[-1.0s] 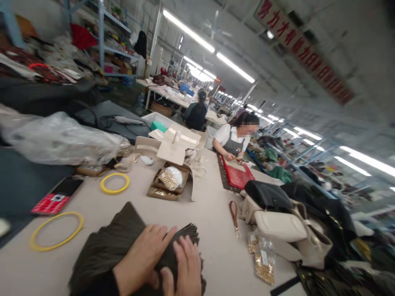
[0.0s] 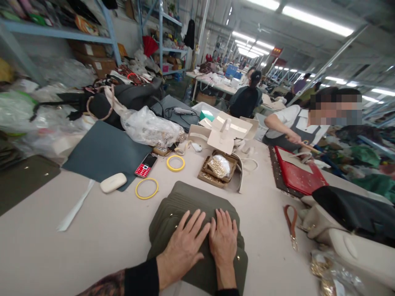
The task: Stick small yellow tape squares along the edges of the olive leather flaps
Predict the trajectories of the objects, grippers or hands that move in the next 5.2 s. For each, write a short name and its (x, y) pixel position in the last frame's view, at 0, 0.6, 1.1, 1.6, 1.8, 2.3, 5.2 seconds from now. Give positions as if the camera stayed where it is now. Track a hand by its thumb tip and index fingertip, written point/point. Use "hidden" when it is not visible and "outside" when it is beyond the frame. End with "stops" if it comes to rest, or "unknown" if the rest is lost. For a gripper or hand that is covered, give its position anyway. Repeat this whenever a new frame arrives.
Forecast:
stack of olive leather flaps: (197, 234) (197, 246) (205, 238) (202, 254) (191, 295) outside (189, 274)
left hand: (200, 254)/(208, 224) (171, 261)/(168, 226) (164, 274)/(160, 238) (165, 270)/(160, 238) (164, 268)/(159, 240) outside/(118, 291) (162, 212)/(164, 196)
right hand: (214, 221)/(216, 211) (240, 255)/(248, 245) (229, 251)/(241, 238) (239, 249)/(245, 241) (253, 269)/(257, 251) outside unknown

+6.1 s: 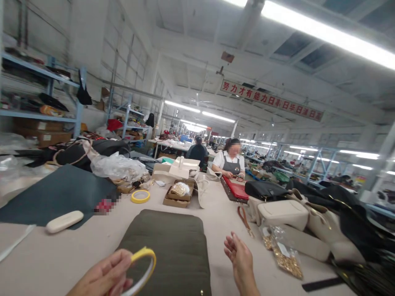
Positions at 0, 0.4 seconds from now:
thin yellow tape roll: (136, 273) outside
left hand: (131, 259)/(129, 273) outside
right hand: (233, 234)/(232, 233) outside

